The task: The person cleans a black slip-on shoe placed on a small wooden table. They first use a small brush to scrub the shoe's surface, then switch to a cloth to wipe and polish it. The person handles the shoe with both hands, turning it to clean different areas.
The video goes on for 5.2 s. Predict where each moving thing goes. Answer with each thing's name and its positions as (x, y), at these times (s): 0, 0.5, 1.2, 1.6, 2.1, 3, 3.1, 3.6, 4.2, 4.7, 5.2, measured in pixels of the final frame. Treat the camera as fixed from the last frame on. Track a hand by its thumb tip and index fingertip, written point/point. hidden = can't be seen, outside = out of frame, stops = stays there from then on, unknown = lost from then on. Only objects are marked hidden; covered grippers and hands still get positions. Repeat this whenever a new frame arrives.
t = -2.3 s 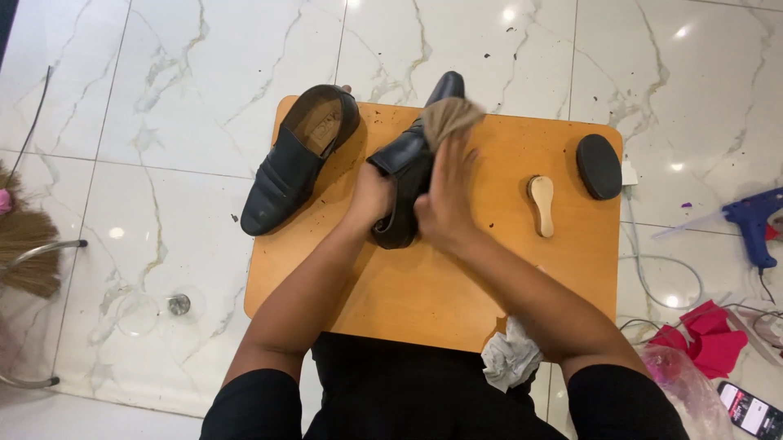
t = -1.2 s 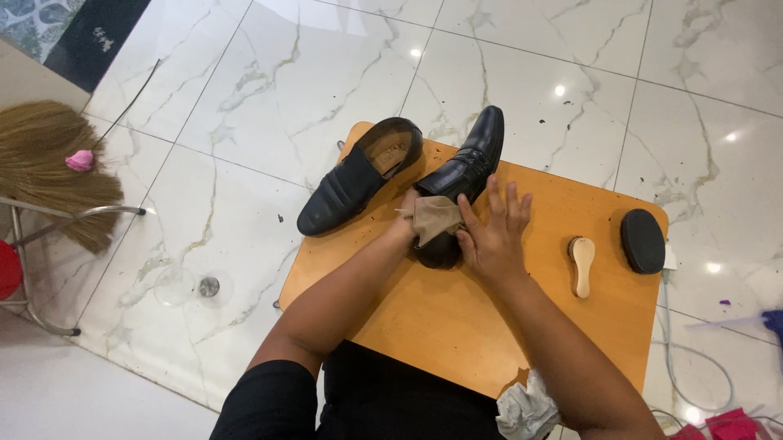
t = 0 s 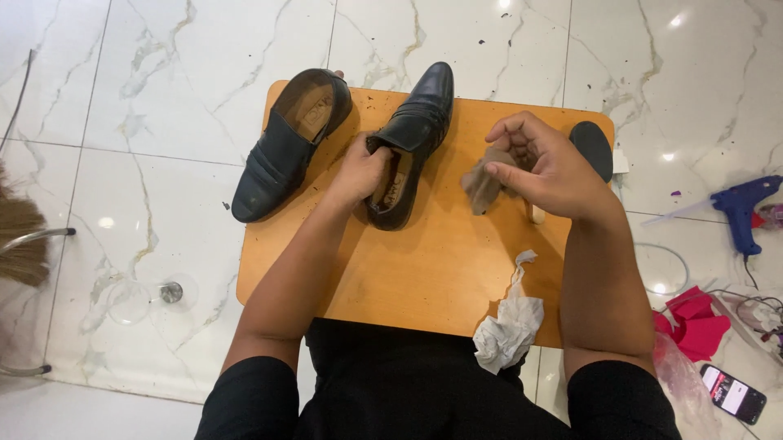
black slip-on shoe: (411, 141) (407, 131) (407, 131) (407, 131) (407, 131) (394, 155) (396, 156) (399, 157) (408, 156) (414, 150) (406, 154)
tan polishing cloth: (487, 180) (468, 196) (484, 178) (498, 171) (484, 178) (405, 123) (398, 123) (406, 124) (408, 146) (434, 111) (427, 104)
left hand: (385, 151)/(388, 139) (437, 175)/(434, 139) (421, 194)/(413, 181) (444, 179)/(440, 174) (407, 160)/(409, 150) (371, 169)/(360, 167) (385, 185)/(362, 184) (385, 180)/(373, 153) (391, 188)/(379, 154) (393, 181)/(377, 152) (386, 182)/(373, 153)
right hand: (493, 168)/(489, 141) (479, 192)/(463, 179) (531, 175)/(534, 171) (554, 162)/(568, 156) (555, 143)/(557, 135) (432, 121)/(417, 116) (416, 117)/(396, 109) (422, 196)/(402, 125) (428, 184)/(405, 121) (421, 177)/(442, 96) (443, 195)/(404, 125)

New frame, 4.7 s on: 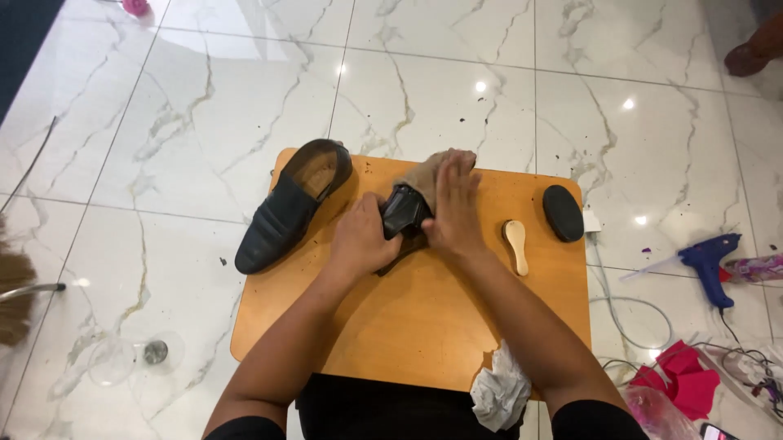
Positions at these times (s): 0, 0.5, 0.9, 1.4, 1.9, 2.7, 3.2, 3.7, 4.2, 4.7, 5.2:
black slip-on shoe: (416, 205) (408, 208) (411, 206) (418, 198) (415, 208) (412, 212) (422, 199) (410, 206) (398, 214) (405, 211) (406, 208)
tan polishing cloth: (431, 175) (425, 169) (416, 178) (411, 197) (421, 181) (408, 175) (419, 196) (431, 166) (421, 184) (429, 163) (407, 200)
right hand: (420, 229)/(437, 163) (439, 245)/(405, 185) (474, 223)/(421, 177) (454, 261)/(399, 231) (440, 187)/(430, 167) (416, 228)/(394, 198) (421, 266)/(387, 210) (422, 220)/(417, 162) (425, 260)/(409, 198) (437, 219)/(410, 172) (417, 265)/(382, 220)

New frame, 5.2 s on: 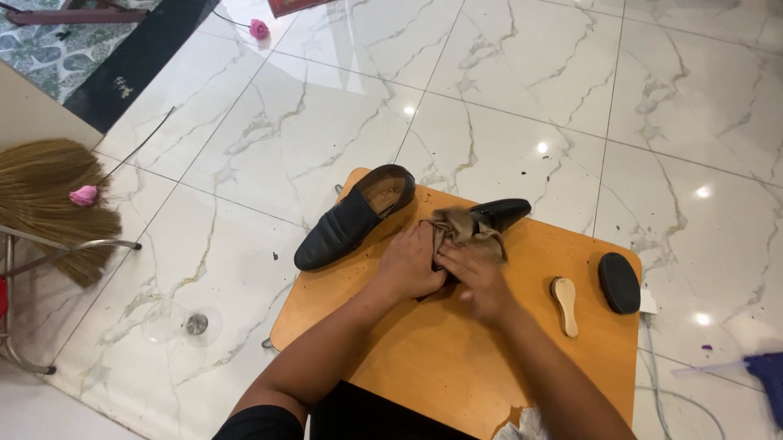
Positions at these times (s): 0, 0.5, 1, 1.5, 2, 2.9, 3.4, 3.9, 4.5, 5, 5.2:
tan polishing cloth: (469, 233) (497, 195) (470, 229) (498, 198) (460, 234) (482, 238) (497, 229) (485, 245) (489, 247) (495, 247) (488, 256)
left hand: (438, 265)/(432, 241) (441, 264)/(434, 241) (444, 263)/(437, 234) (445, 262)/(441, 227) (450, 265)/(445, 232) (450, 264)/(449, 220) stops
right hand: (467, 296)/(439, 248) (499, 251)/(479, 212) (465, 290)/(442, 235) (508, 256)/(502, 208) (485, 286)/(483, 228) (475, 295)/(479, 231) (487, 268)/(494, 214) (467, 291)/(475, 236) (470, 291)/(476, 246) (497, 269)/(510, 227) (473, 291)/(483, 243)

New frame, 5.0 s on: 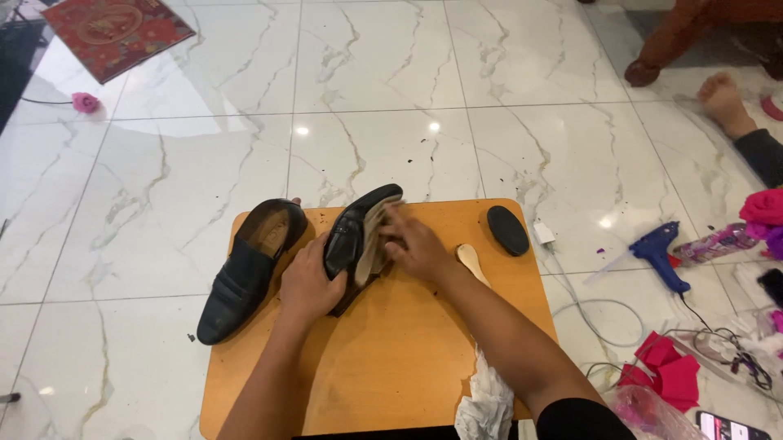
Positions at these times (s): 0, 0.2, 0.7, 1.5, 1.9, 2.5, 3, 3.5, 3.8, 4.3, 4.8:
tan polishing cloth: (374, 238) (371, 249) (396, 210) (368, 223) (355, 239) (376, 214) (366, 233) (380, 211) (396, 204) (373, 214) (379, 209)
left hand: (339, 268)/(328, 234) (337, 266)/(328, 233) (340, 268)/(328, 233) (345, 286)/(330, 239) (337, 279)/(321, 231) (347, 277)/(331, 234) stops
right hand: (383, 257)/(381, 215) (370, 286)/(363, 239) (384, 241)/(391, 194) (377, 293)/(365, 233) (367, 303)/(349, 250) (378, 264)/(358, 232) (372, 275)/(349, 239) (376, 264)/(361, 218) (385, 247)/(361, 212) (380, 268)/(354, 245) (376, 265)/(364, 216)

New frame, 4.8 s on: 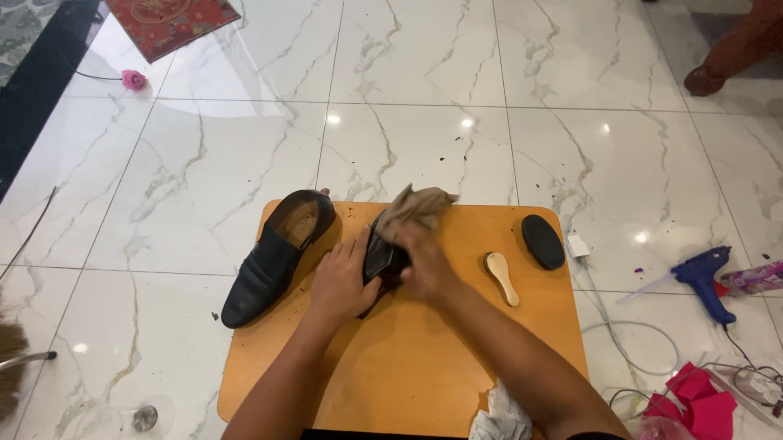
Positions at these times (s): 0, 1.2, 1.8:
tan polishing cloth: (414, 210) (420, 205) (376, 226)
left hand: (377, 275)/(369, 227) (373, 273)/(362, 227) (378, 278)/(361, 241)
right hand: (406, 266)/(398, 216) (428, 237)/(428, 199) (395, 278)/(385, 233)

